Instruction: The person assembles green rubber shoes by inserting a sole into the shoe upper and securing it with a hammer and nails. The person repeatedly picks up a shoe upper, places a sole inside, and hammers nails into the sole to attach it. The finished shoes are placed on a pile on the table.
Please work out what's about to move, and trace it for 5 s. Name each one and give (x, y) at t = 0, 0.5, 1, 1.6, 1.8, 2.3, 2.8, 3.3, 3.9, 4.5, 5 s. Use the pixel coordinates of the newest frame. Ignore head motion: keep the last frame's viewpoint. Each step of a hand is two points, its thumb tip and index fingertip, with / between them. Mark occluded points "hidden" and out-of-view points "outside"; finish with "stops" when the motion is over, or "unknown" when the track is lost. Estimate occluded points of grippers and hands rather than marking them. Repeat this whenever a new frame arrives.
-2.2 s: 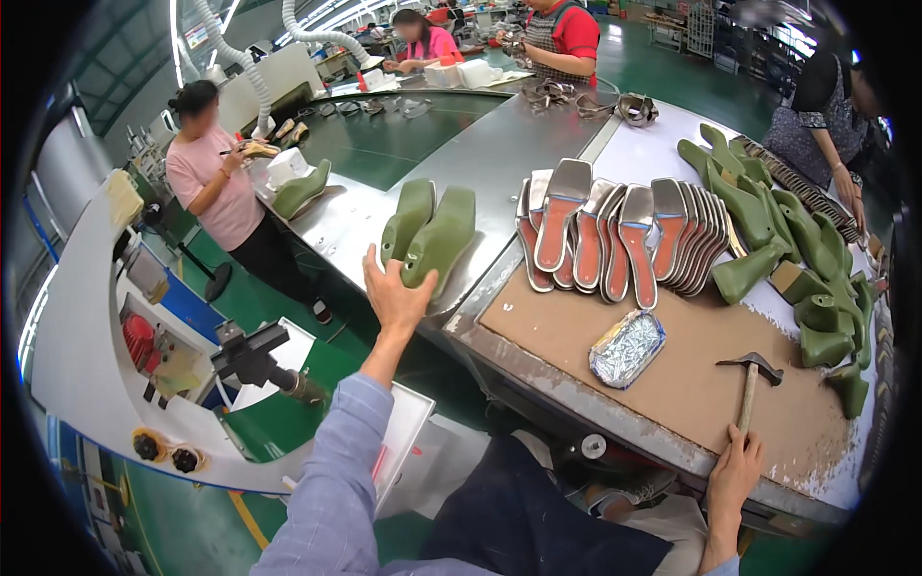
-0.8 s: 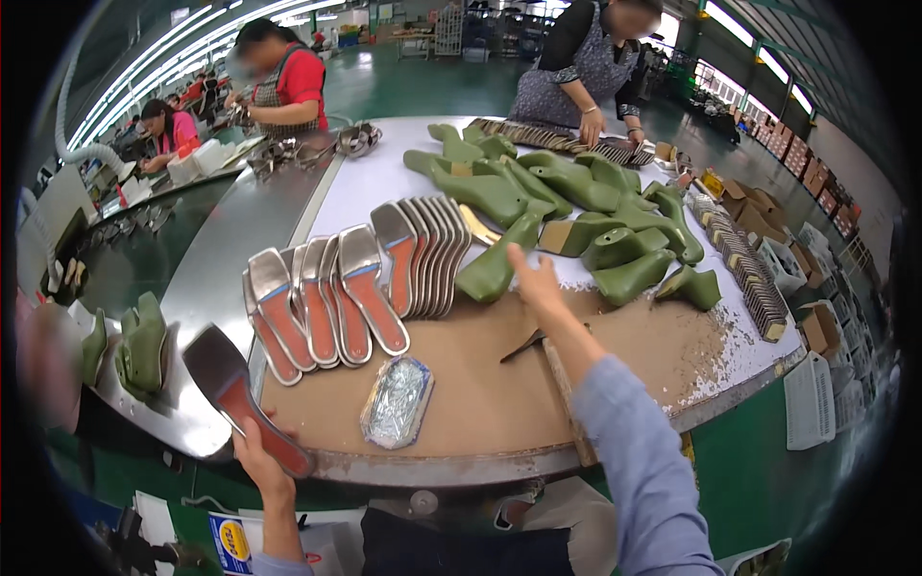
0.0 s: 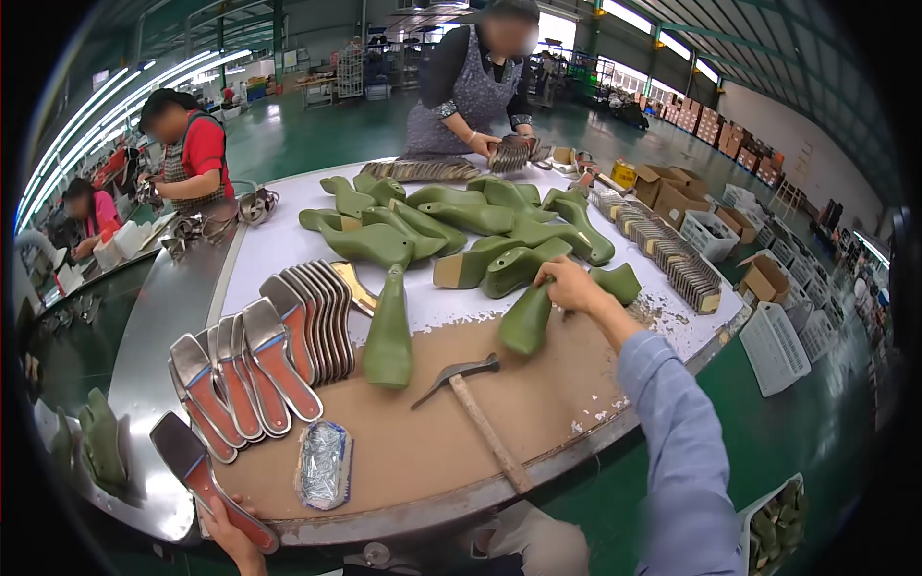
wooden-handled hammer: (475, 410) (475, 410) (475, 410) (475, 410) (475, 410) (475, 410) (475, 410) (475, 410) (521, 449) (472, 535) (478, 503)
green shoe last: (519, 268) (504, 264) (553, 273) (300, 542) outside outside outside outside (362, 570) stops
green shoe last: (529, 317) (507, 372) stops
silver and red insole: (210, 481) (203, 488) (215, 482) (202, 490) (257, 556) (304, 558) (308, 558) (299, 561) (306, 560) (309, 559) (311, 555)
left hand: (208, 496)/(211, 488) (208, 503)/(204, 491) (219, 497)/(207, 478) (252, 520)/(278, 467) (189, 571)/(181, 498) (308, 483)/(308, 462) (330, 456)/(326, 449) (333, 542)/(322, 540) (357, 545)/(352, 539) (365, 547)/(359, 541) (356, 571)/(329, 527)
right hand: (551, 292)/(534, 277) (497, 283)/(512, 267) (571, 287)/(570, 291) (380, 572)/(353, 521) (385, 565)/(375, 535) (382, 565)/(356, 545) (381, 566)/(355, 541) (450, 479)/(446, 443) (537, 511)/(534, 465) outside/(516, 554) (522, 561)/(516, 508)

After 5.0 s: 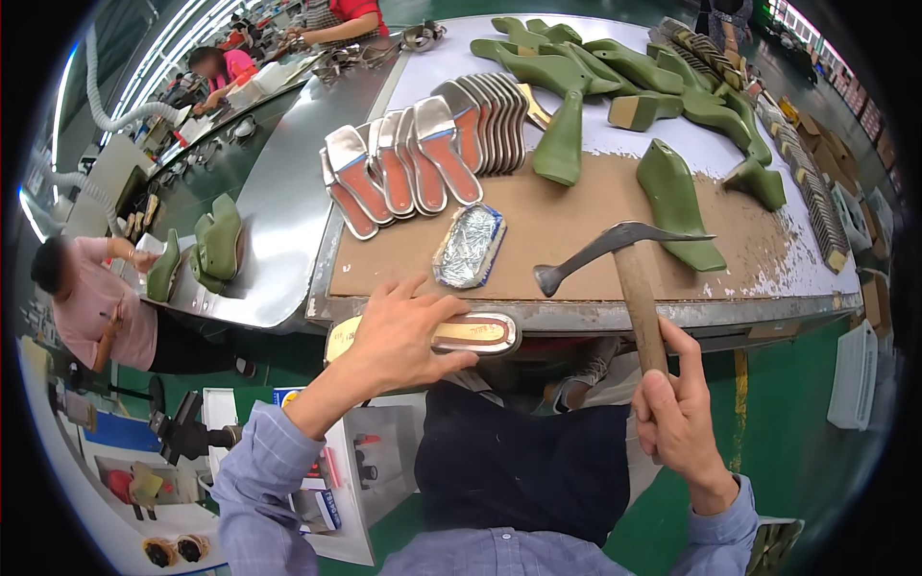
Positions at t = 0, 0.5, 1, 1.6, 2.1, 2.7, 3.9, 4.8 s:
wooden-handled hammer: (635, 288) (743, 256) (557, 323) (597, 271) stops
green shoe last: (468, 357) (476, 357) (478, 360) (243, 247) (249, 260) stops
green shoe last: (677, 204) (677, 204) (677, 204) (668, 201) (688, 197) (691, 195) (366, 150) (359, 439)
silver and red insole: (425, 336) (427, 337) (426, 340) (329, 297) (269, 267) stops
silver and red insole: (462, 125) (462, 125) (462, 125) (462, 125) (462, 125) (447, 119) (324, 60) (313, 351)
silver and red insole with yellow back: hidden hidden hidden hidden hidden (463, 105) (541, 188) (541, 188)
left hand: (468, 358)/(460, 302) (477, 359)/(457, 313) (478, 360)/(455, 313) (236, 269)/(213, 267) (412, 175)/(405, 159) (439, 114)/(415, 103) (322, 129)/(396, 119) (322, 403)/(352, 375)
right hand: (641, 385)/(654, 326) (676, 396)/(716, 331) (600, 380)/(593, 340) (675, 185)/(704, 172) (715, 233)/(708, 211) (700, 230)/(713, 214) (418, 215)/(428, 145) (439, 367)/(436, 282)

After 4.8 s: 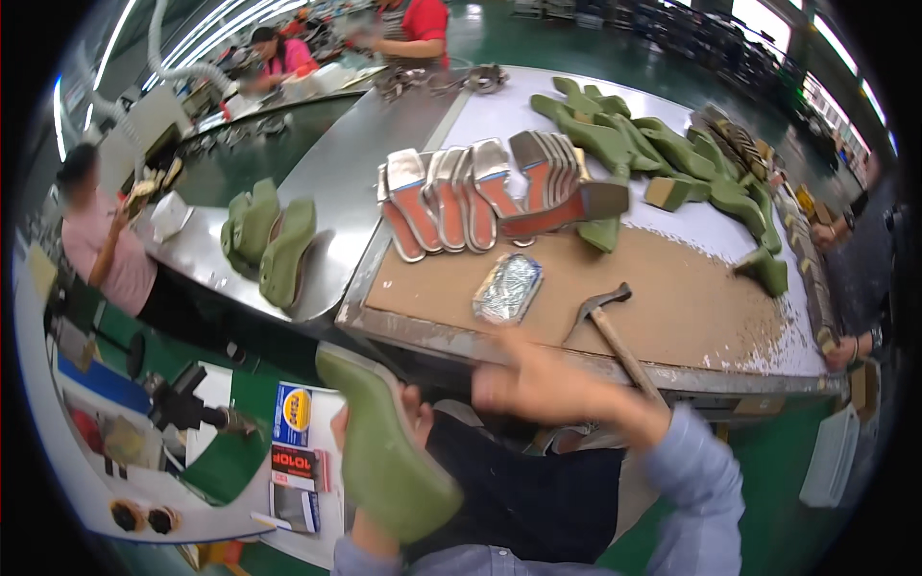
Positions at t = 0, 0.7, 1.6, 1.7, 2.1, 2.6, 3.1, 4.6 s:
wooden-handled hammer: (615, 341) (615, 341) (615, 341) (615, 341) (615, 341) (646, 320) (647, 375) (574, 381)
green shoe last: (386, 446) (449, 373) (453, 396) (455, 394) (478, 389) (494, 397) (497, 398) (475, 393)
silver and red insole: (353, 354) (438, 377) (450, 367) (452, 365) (445, 355) (462, 364) stops
left hand: (347, 406)/(384, 385) (375, 361)/(372, 334) (526, 282)/(525, 277) (532, 284)/(530, 279) (498, 329)/(501, 320) (516, 374)/(517, 368) (517, 379)/(518, 369) (497, 404)/(491, 361)
right hand: (478, 391)/(487, 314) (505, 402)/(484, 363) (508, 402)/(486, 356) (510, 401)/(488, 355) (507, 397)/(497, 350) (657, 369)/(655, 336) (642, 437)/(658, 399) (607, 431)/(615, 396)

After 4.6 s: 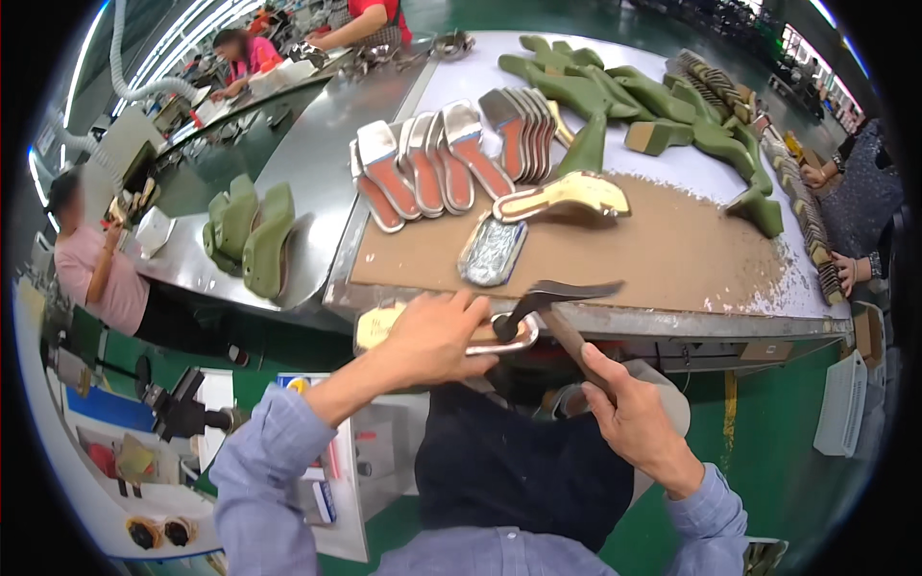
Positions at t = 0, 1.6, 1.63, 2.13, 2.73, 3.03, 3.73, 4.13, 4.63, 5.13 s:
wooden-handled hammer: (565, 331) (646, 252) (642, 248) (654, 271) stops
green shoe last: (468, 357) (185, 237) stops
green shoe last with tan toe: (583, 150) (583, 150) (583, 150) (583, 150) (566, 156) (558, 154) stops
green shoe last with tan heel: (658, 137) (658, 137) (658, 137) (658, 137) (658, 137) (669, 136) (636, 181) (466, 347) (476, 317) (440, 342)
silver and red insole: (447, 331) (303, 261) (303, 261) (303, 261) hidden hidden hidden hidden hidden hidden
silver and red insole with yellow back: (565, 199) (565, 199) (565, 199) (640, 128) (695, 186) stops
silver and red insole: (375, 192) (375, 192) (375, 192) (354, 198) (344, 195) (377, 210) (418, 186) (429, 221) (447, 276) (447, 313)
left hand: (492, 366)/(480, 322) (328, 228)/(309, 218) (351, 222)/(329, 210) (343, 204)/(316, 196) (336, 237)/(328, 227) (362, 251)/(351, 240) (419, 227)/(412, 209) (427, 312)/(501, 314) (364, 272)/(391, 240) (459, 257)/(468, 238)
right hand: (609, 384)/(613, 345) (656, 292)/(663, 261) (647, 284)/(656, 250) (707, 143)/(712, 133) (577, 136)/(589, 134) (646, 124)/(663, 126) (697, 153)/(698, 135) (470, 236)/(494, 156) (523, 348)/(521, 295) (499, 359)/(478, 320)

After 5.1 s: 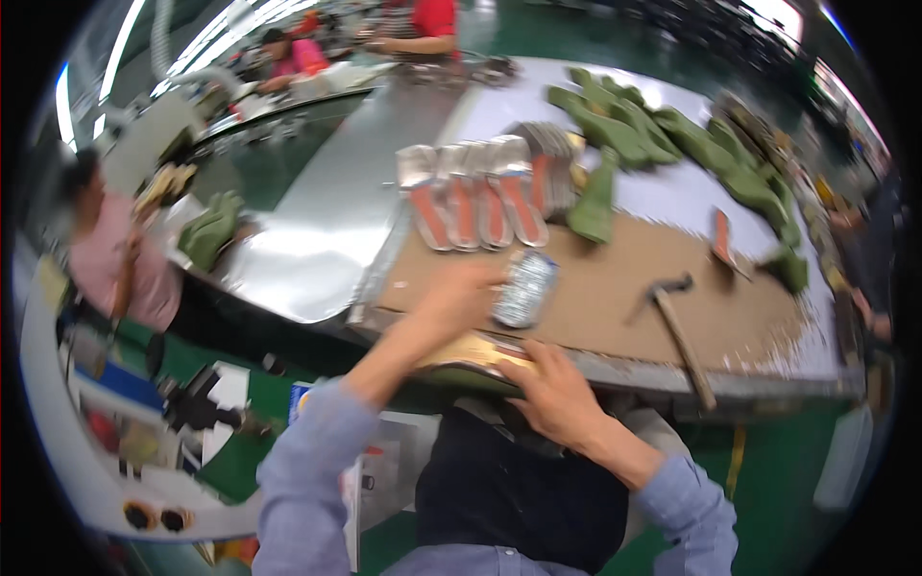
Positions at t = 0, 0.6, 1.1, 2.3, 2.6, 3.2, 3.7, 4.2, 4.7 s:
wooden-handled hammer: (677, 331) (677, 331) (677, 331) (691, 329) (684, 334) (659, 347) (690, 353) (841, 366) (646, 399)
green shoe last with tan heel: (464, 379) (473, 389) (506, 391) (523, 390) (526, 392) (519, 390) (516, 395) (520, 391) (525, 390)
left hand: (493, 297)/(504, 278) (547, 276)/(544, 269) (526, 358)/(524, 345) (533, 365)/(532, 360) (538, 369)/(536, 365) (520, 382)/(518, 339) (516, 396)/(517, 348) stops
right hand: (518, 401)/(505, 362) (525, 403)/(513, 364) (616, 363)/(624, 321) (697, 375)/(702, 343) (694, 392)/(698, 354) (663, 425)/(675, 379) (686, 441)/(704, 396) (722, 463)/(763, 410) (620, 457)/(640, 418)

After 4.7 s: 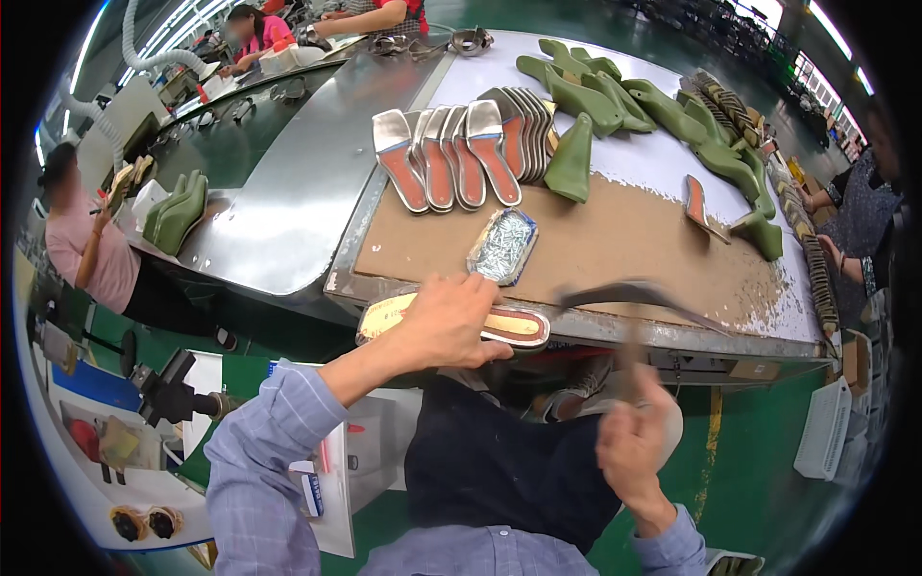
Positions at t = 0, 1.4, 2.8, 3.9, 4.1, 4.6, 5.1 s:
wooden-handled hammer: (631, 346) (686, 283) stops
green shoe last with tan toe: (571, 161) (600, 148) (377, 352) (440, 362) (445, 361) (455, 359) (482, 354)
green shoe last with tan heel: (504, 350) (266, 209) stops
silver and red insole with yellow back: (699, 207) (699, 207) (559, 149) (434, 332) (446, 333) (450, 332) (470, 329)
left hand: (504, 352)/(490, 301) (489, 197)/(517, 109) (355, 385)/(384, 337) (373, 311)/(355, 283) (483, 249)/(492, 229) (510, 248)/(509, 238) (503, 306)/(515, 288)
right hand: (610, 408)/(625, 368) (652, 162)/(659, 142) (566, 194)/(577, 196) (496, 352)/(484, 308) (504, 353)/(497, 316) (502, 358)/(499, 325) (522, 351)/(533, 300)

